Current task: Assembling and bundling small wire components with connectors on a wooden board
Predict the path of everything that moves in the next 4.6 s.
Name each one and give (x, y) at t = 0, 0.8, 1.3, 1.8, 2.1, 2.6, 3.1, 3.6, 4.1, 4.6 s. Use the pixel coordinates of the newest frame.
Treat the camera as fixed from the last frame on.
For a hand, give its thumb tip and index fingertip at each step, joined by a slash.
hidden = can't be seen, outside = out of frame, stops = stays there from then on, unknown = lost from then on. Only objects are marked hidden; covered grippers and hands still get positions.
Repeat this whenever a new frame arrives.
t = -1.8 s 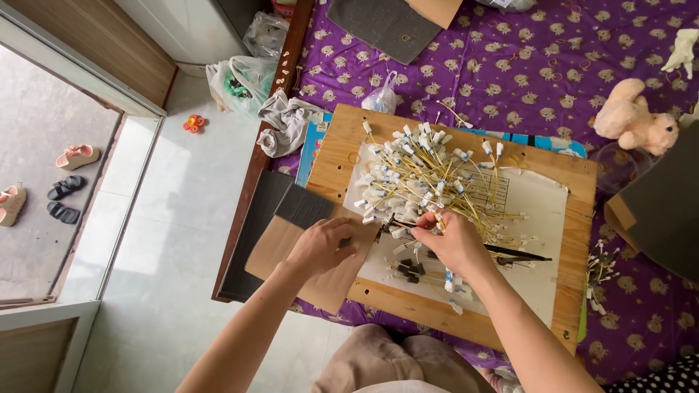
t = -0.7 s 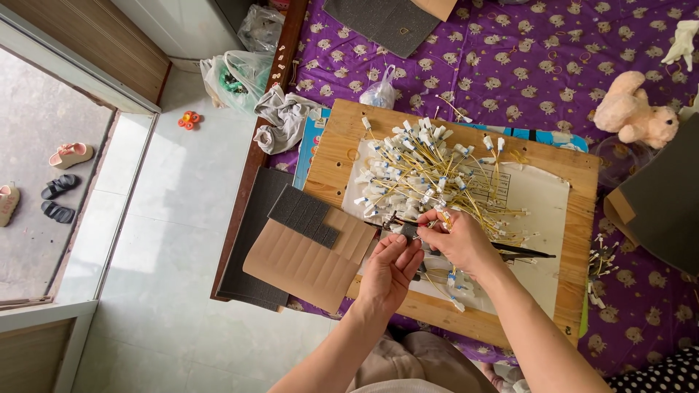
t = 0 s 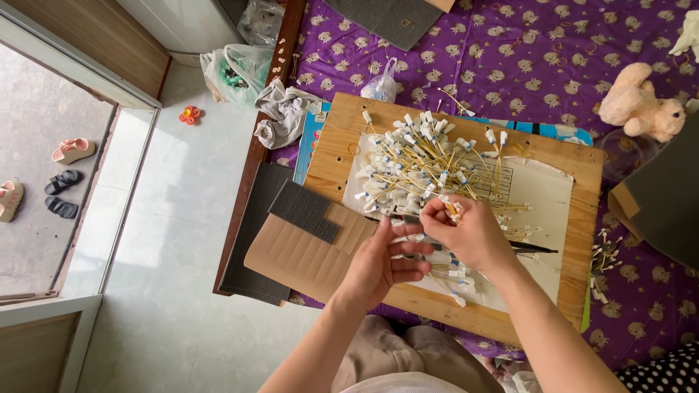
bunch of yellow wires with white connectors: (453, 213) (456, 229) (457, 228) (491, 243) (452, 234) (434, 221) (435, 220) stops
small dark foam pad: (412, 221) (411, 227) (415, 233) (417, 245) hidden hidden hidden hidden hidden hidden
small dark foam pad: hidden hidden hidden hidden hidden hidden (327, 233) (406, 232) stops
yellow wire with white connectors: (418, 222) (418, 231) (416, 235) (432, 264) (432, 272) hidden hidden hidden hidden hidden
left hand: (385, 216)/(421, 230) (380, 209)/(396, 190) (416, 244)/(406, 201) (432, 242)/(427, 233) (434, 228)/(431, 217) (353, 225)/(357, 220) (341, 256)/(312, 256) (401, 240)/(397, 232) (405, 230)/(402, 233) (407, 227)/(403, 234)
right hand: (422, 222)/(422, 221) (422, 235)/(424, 239) (422, 236)/(418, 245) (462, 234)/(442, 229) (425, 238)/(420, 254) (415, 230)/(416, 223) stops

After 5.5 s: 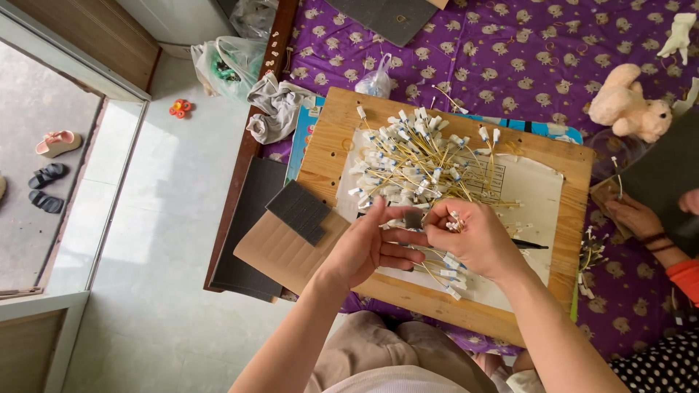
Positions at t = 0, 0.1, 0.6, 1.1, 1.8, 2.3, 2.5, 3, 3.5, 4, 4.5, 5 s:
brown backing sheet with dark foam pads: (295, 242) (295, 242) (295, 242) (295, 242) (295, 242) (295, 242) (295, 242) (295, 242) (305, 248) stops
bunch of yellow wires with white connectors: (454, 223) (459, 226) (452, 238) (453, 232) (492, 234) (456, 218) (441, 228) (437, 209) (427, 220) (430, 221) (430, 215) (433, 215)
small dark foam pad: (414, 218) (421, 232) (410, 234) (414, 235) (414, 253) hidden hidden hidden hidden hidden hidden hidden
yellow wire with white connectors: (421, 222) (424, 232) (415, 237) (418, 238) (431, 267) hidden hidden hidden hidden hidden hidden hidden
left hand: (382, 196)/(419, 212) (415, 225)/(428, 222) (382, 205)/(406, 202) (409, 247)/(409, 193) (448, 256)/(443, 236) (448, 253)/(444, 267) (398, 202)/(399, 191) (389, 193)/(384, 197) (318, 230)/(338, 211) (324, 230)/(320, 217) (401, 232)/(392, 234) (403, 223)/(396, 230)
right hand: (425, 232)/(427, 228) (428, 233)/(430, 231) (419, 241)/(421, 242) (419, 233)/(422, 232) (482, 201)/(467, 190) (443, 216)/(428, 210) (425, 236)/(414, 235) (414, 208)/(417, 205) (413, 224)/(413, 209) (414, 224)/(416, 212) (415, 218)/(410, 217) (415, 220)/(411, 217)

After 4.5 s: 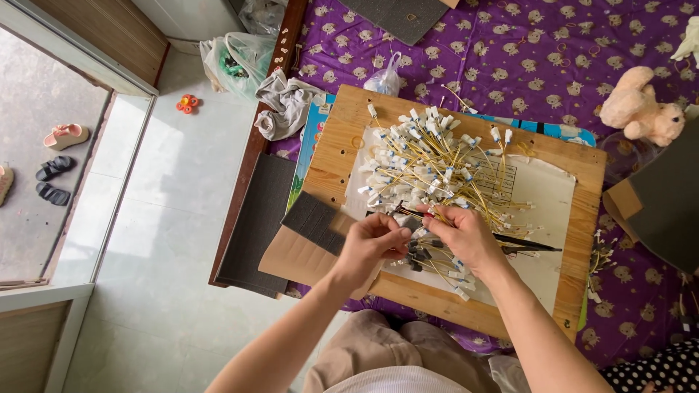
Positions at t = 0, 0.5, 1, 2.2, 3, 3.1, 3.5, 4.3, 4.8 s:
bunch of yellow wires with white connectors: (439, 216) (442, 216) (454, 210) (464, 224) (508, 226) (509, 229) (453, 224) (436, 221) (439, 226)
small dark foam pad: (410, 224) (414, 220) (420, 215) (424, 221) (413, 248) (422, 253) hidden hidden hidden
yellow wire with white connectors: hidden hidden (425, 216) (429, 223) (433, 255) (438, 257) hidden hidden hidden
left hand: (410, 233)/(400, 234) (412, 224)/(404, 231) (406, 221)/(407, 239) (413, 226)/(412, 187) (429, 247)/(430, 243) (431, 256)/(433, 249) (424, 211)/(424, 217) (319, 229)/(333, 223) (317, 230)/(318, 217)
right hand: (424, 219)/(419, 218) (425, 221)/(420, 218) (431, 214)/(434, 218) (437, 226)/(436, 229) (492, 222)/(479, 231) (489, 226)/(476, 237) (426, 223)/(421, 238) (418, 220)/(416, 220) (426, 218)/(420, 216)

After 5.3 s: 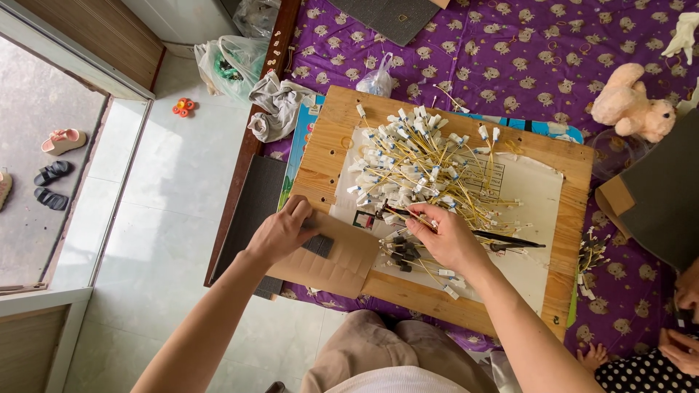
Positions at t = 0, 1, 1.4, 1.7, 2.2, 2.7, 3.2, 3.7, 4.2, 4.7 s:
brown backing sheet with dark foam pads: (322, 250) (310, 252) (310, 252) (310, 252) (310, 252) (310, 252) (310, 252) (322, 255) (319, 254) (310, 265)
bunch of yellow wires with white connectors: (430, 223) (433, 223) (434, 219) (446, 221) (452, 230) (452, 230) (451, 228) (415, 208) (418, 224) (427, 220)
small dark foam pad: (310, 222) (404, 221) (402, 218) (404, 209) (406, 221) (412, 231) (403, 251) hidden hidden hidden
yellow wire with white connectors: hidden hidden (411, 220) (411, 219) (414, 223) (416, 232) (421, 257) hidden hidden hidden
left hand: (316, 232)/(305, 219) (399, 220)/(397, 231) (405, 225)/(418, 256) (370, 194)/(410, 211) (403, 227)/(405, 207) (409, 241)/(402, 195) (410, 253)/(408, 235) (299, 227)/(312, 211) (300, 233)/(296, 221) (383, 230)/(375, 216)
right hand: (411, 218)/(406, 210) (413, 220)/(409, 211) (415, 219)/(411, 215) (417, 225)/(416, 223) (421, 230)/(419, 228) (415, 230)/(418, 237) (425, 217)/(422, 198) (401, 219)/(397, 210) (406, 219)/(398, 196) (413, 223)/(405, 214)

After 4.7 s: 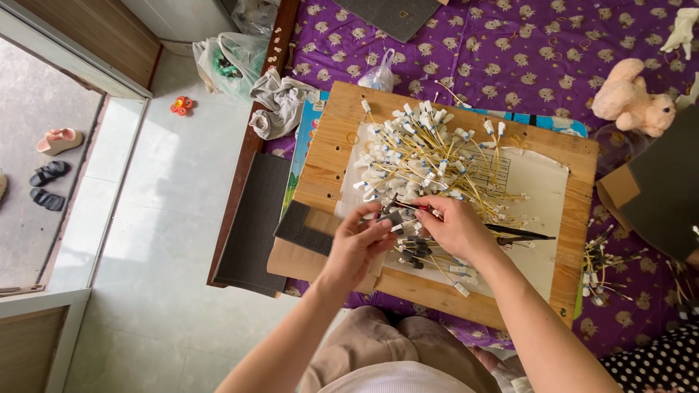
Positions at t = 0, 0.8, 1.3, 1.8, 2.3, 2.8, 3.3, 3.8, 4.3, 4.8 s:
brown backing sheet with dark foam pads: (321, 248) (321, 248) (321, 248) (321, 248) (321, 248) (321, 248) (321, 248) (321, 248) (329, 261) (359, 268)
bunch of yellow wires with white connectors: (434, 213) (435, 214) (456, 221) (460, 230) (453, 231) hidden hidden hidden hidden hidden
small dark foam pad: (393, 217) (411, 213) (417, 204) (415, 214) (419, 226) (415, 245) hidden hidden hidden hidden
yellow wire with white connectors: hidden hidden (423, 214) (423, 217) (422, 227) (432, 247) hidden hidden hidden hidden
yellow wire with white connectors: hidden hidden hidden hidden hidden (465, 211) (425, 228) (425, 214) stops
left hand: (389, 223)/(380, 209) (414, 207)/(407, 216) (375, 186)/(415, 201) (407, 217)/(412, 198) (415, 236)/(412, 197) (417, 248)/(419, 240) (416, 209)/(412, 205) (354, 215)/(356, 206) (314, 246)/(312, 238) (310, 224)/(306, 225)
right hand: (420, 215)/(411, 207) (426, 219)/(415, 210) (430, 218)/(432, 220) (430, 221)/(425, 221) (420, 230)/(421, 234) (453, 203)/(456, 192) (414, 221)/(404, 212) (421, 217)/(414, 205) stops

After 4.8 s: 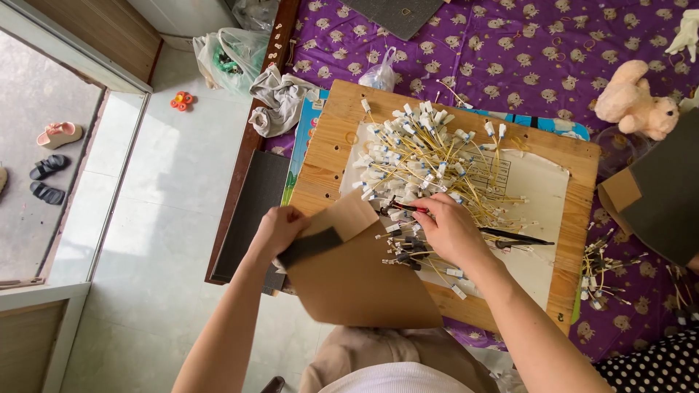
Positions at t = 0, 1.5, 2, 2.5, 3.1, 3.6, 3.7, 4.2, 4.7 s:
brown backing sheet with dark foam pads: (355, 267) (343, 259) (333, 243) stops
small dark foam pad: hidden hidden (395, 220) (404, 216) (406, 212) (406, 225) (407, 222) (413, 231) (409, 243)
yellow wire with white connectors: (421, 215) (421, 215) (419, 217) (419, 217) (416, 221) (415, 225) (415, 225) (417, 233) (426, 247)
left hand: (308, 223)/(304, 223) (327, 233)/(311, 215) (396, 234)/(388, 226) (406, 219)/(399, 226) (374, 193)/(412, 213) (410, 238)/(408, 215) (408, 226)/(408, 215) (413, 245)/(409, 196) (414, 239)/(417, 227)
right hand: (416, 214)/(413, 206) (417, 216)/(414, 208) (417, 219)/(413, 211) (420, 219)/(414, 211) (417, 225)/(416, 226) (421, 228)/(417, 231) (420, 230)/(417, 232) (419, 233)/(420, 240) (440, 191)/(442, 176)

